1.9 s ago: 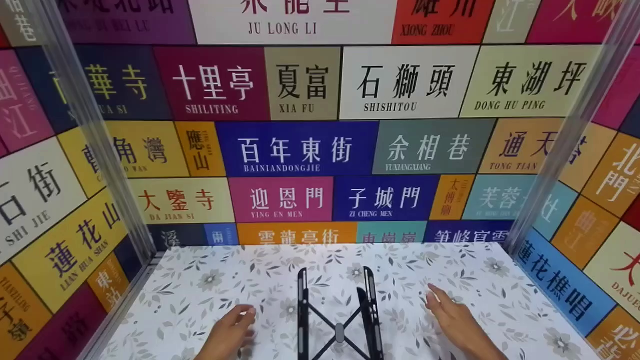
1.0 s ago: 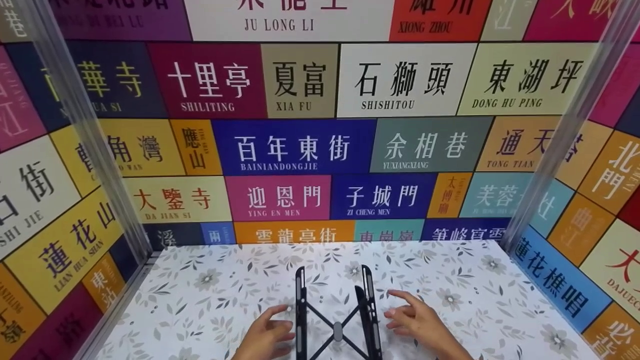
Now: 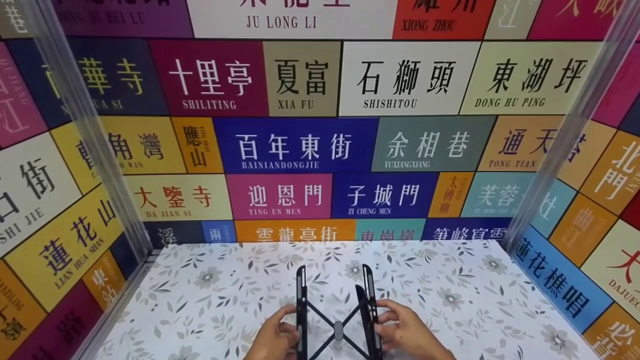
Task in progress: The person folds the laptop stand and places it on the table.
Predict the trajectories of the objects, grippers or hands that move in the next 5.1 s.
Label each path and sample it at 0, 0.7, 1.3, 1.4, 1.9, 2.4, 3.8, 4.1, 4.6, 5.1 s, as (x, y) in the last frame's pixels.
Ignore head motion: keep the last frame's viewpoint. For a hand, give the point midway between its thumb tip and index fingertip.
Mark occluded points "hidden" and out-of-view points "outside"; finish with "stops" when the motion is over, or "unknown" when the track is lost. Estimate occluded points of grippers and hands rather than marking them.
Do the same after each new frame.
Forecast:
left hand: (306, 318) (308, 319) (310, 319) (311, 319) (314, 321) (317, 321) (328, 326) (331, 326) (335, 328) (337, 329)
right hand: (379, 309) (377, 311) (376, 313) (375, 314) (373, 315) (370, 317) (360, 322) (359, 324) (352, 325) (347, 325)

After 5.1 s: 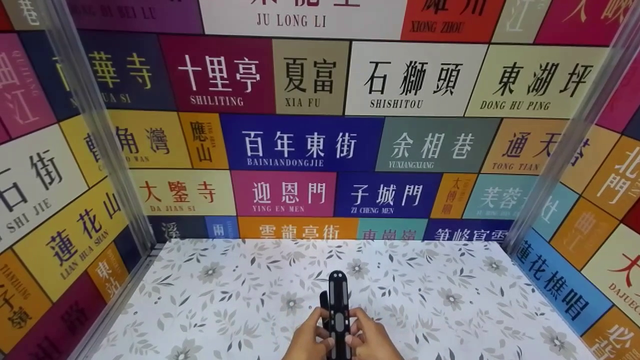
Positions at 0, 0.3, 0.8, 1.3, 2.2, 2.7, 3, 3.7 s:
left hand: (339, 326) (337, 326) (340, 336) (352, 344) (351, 348) (346, 351) stops
right hand: (349, 321) (348, 323) (352, 295) (338, 266) (337, 272) (346, 272) (352, 274) (362, 279)

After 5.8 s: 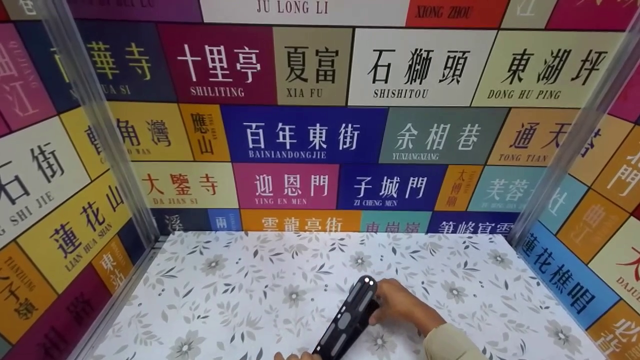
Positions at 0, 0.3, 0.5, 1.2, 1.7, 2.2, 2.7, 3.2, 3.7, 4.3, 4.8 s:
right hand: (372, 306) (372, 306) (373, 307) (379, 314) (381, 322) (383, 330) (382, 335) (383, 339) (382, 341) (385, 326) (387, 333)

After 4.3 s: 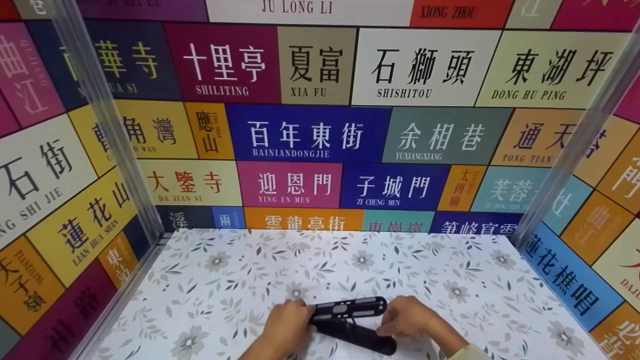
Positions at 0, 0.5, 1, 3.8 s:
left hand: (318, 315) (329, 315) (329, 314) (343, 298)
right hand: (387, 324) (388, 331) (386, 334) (354, 350)

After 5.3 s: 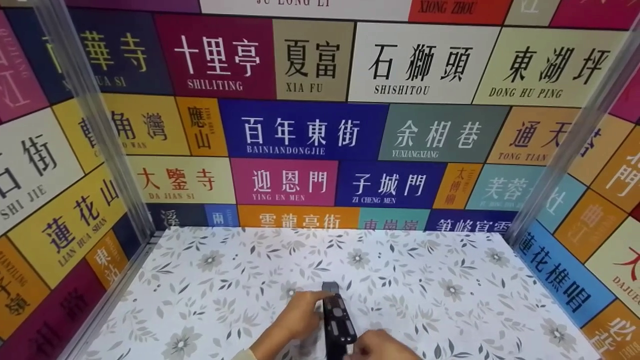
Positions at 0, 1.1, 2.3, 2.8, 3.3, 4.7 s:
black folding laptop stand: (337, 316) (337, 316) (337, 316) (337, 321) (335, 333) (335, 336)
left hand: (333, 300) (329, 315) (335, 303) (336, 312) (335, 326) unknown
right hand: (359, 352) (365, 310) (352, 302) (348, 312) (347, 324) (345, 348)

